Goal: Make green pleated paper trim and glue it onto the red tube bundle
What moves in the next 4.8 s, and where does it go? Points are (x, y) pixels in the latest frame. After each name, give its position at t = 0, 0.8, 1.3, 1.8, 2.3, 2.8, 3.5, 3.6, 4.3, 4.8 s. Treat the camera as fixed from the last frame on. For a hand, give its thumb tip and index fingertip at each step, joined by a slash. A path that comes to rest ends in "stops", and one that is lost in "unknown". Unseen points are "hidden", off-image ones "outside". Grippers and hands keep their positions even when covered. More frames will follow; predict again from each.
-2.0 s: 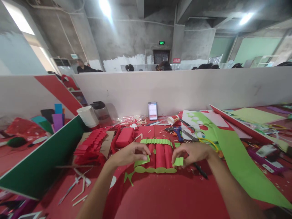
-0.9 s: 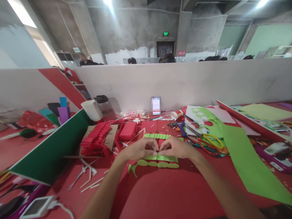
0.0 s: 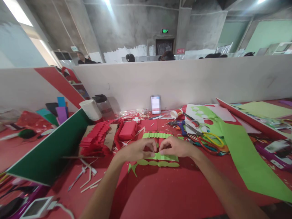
green pleated paper strip: (158, 156) (153, 154) (154, 155) (153, 155) (153, 153) stops
blue hot glue gun: (179, 125) (179, 125) (179, 125) (179, 119) (185, 110) (188, 128) (175, 140) stops
left hand: (158, 156)/(157, 155) (157, 152)/(154, 154) (157, 153)/(155, 154) (157, 154)/(154, 155) (156, 152)/(153, 154) stops
right hand: (161, 155)/(161, 156) (192, 126)/(194, 126) (180, 131)/(183, 126) (182, 127)/(184, 121) (186, 120)/(187, 116) (184, 134)/(182, 134) (173, 145)/(180, 146) (173, 146)/(179, 146) (173, 146)/(181, 147) (176, 144)/(177, 144)

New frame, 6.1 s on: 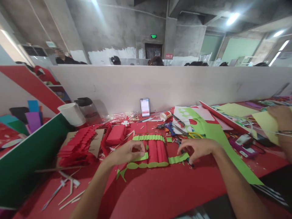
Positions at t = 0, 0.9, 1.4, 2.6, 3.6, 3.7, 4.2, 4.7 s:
green pleated paper strip: (143, 157) (141, 156) (153, 156) (146, 159) stops
left hand: (147, 154)/(143, 156) (145, 153)/(142, 156) (144, 154)/(142, 156) (146, 157)/(141, 156) (146, 158)/(140, 155) (146, 158)/(140, 155) (146, 158)/(141, 155) (141, 150)/(139, 151)
right hand: (190, 165)/(179, 155) (173, 152)/(170, 157) (154, 156)/(151, 152) (147, 162)/(146, 158) (147, 163)/(147, 160) (148, 164)/(147, 160) (147, 166)/(148, 161) (151, 159)/(145, 153)

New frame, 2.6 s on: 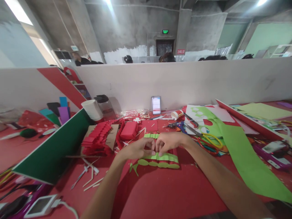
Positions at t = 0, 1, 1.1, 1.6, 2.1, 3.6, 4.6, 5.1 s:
red tube bundle: (158, 151) (158, 151) (158, 151) (158, 151) (158, 151) (162, 140) (161, 144) (162, 141)
green pleated paper strip: (158, 156) (159, 157) (159, 157) (159, 157) (159, 157) (161, 138) (161, 156) (162, 149)
left hand: (158, 155)/(153, 153) (158, 156)/(153, 152) (158, 155)/(153, 152) (158, 155)/(153, 153) (153, 148)/(152, 148) (151, 138)/(148, 121) (149, 131)/(149, 129) (150, 135)/(148, 128)
right hand: (159, 160)/(158, 156) (159, 161)/(159, 157) (160, 162)/(158, 157) (159, 163)/(160, 158) (163, 157)/(157, 150) (173, 140)/(173, 127) (172, 134)/(171, 124) (174, 131)/(174, 124)

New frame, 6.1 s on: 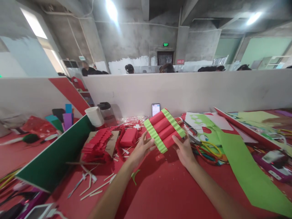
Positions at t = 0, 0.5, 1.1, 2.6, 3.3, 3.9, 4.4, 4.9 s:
red tube bundle: (165, 130) (160, 136) (164, 149) (157, 152) (157, 164) stops
green pleated paper strip: (155, 136) (149, 139) (151, 147) (145, 152) stops
red paper box: (129, 137) (129, 137) (129, 137) (130, 135) (131, 131) (158, 149) (160, 150) (166, 136)
left hand: (153, 139)/(149, 131) (150, 141)/(148, 131) (151, 150)/(149, 136) (136, 140)/(131, 137) (136, 136)/(131, 131) (150, 157)/(153, 134) (151, 150)/(154, 132) (137, 135)/(138, 129)
right hand: (175, 137)/(186, 127) (175, 138)/(178, 128) (175, 136)/(175, 131) (168, 149)/(166, 140) (174, 142)/(173, 138) (175, 139)/(169, 134) (170, 142)/(167, 140) (176, 138)/(174, 129)

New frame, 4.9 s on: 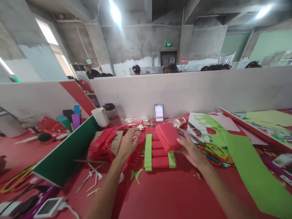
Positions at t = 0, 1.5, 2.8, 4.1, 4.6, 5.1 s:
red tube bundle: (159, 155) (159, 155) (160, 152) (163, 145) (165, 145) (163, 149)
green pleated paper strip: (148, 153) (148, 153) (148, 153) (153, 145) (155, 146) (152, 149)
red paper box: (168, 136) (160, 154) (136, 133) (132, 135) stops
left hand: (140, 135)/(141, 129) (156, 164)/(159, 139) (136, 137)/(132, 131) (149, 140)/(149, 131) (149, 140)/(146, 128) (149, 143)/(150, 136)
right hand: (179, 139)/(177, 129) (166, 167)/(163, 143) (172, 147)/(172, 136) (175, 140)/(170, 135) (176, 139)/(172, 134) (173, 143)/(169, 138)

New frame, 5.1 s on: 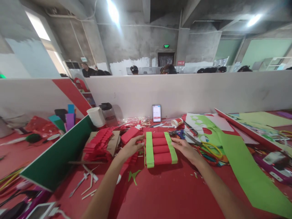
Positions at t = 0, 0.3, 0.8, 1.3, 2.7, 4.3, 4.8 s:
red tube bundle: (161, 149) (161, 152) (162, 157) stops
green pleated paper strip: (150, 150) (150, 152) (150, 158) stops
red paper box: (130, 135) (130, 135) (130, 135) (133, 133) (155, 116) (164, 151) (164, 151)
left hand: (147, 143)/(148, 136) (147, 146)/(150, 143) (146, 146)/(147, 146) (134, 136)/(134, 128) (142, 119)/(142, 114) (135, 133)/(131, 134) (133, 137)/(131, 128)
right hand: (171, 143)/(166, 138) (171, 145)/(166, 141) (172, 146)/(166, 143) (166, 134)/(163, 131) (161, 114)/(163, 116) (177, 131)/(178, 134) (175, 133)/(176, 136)

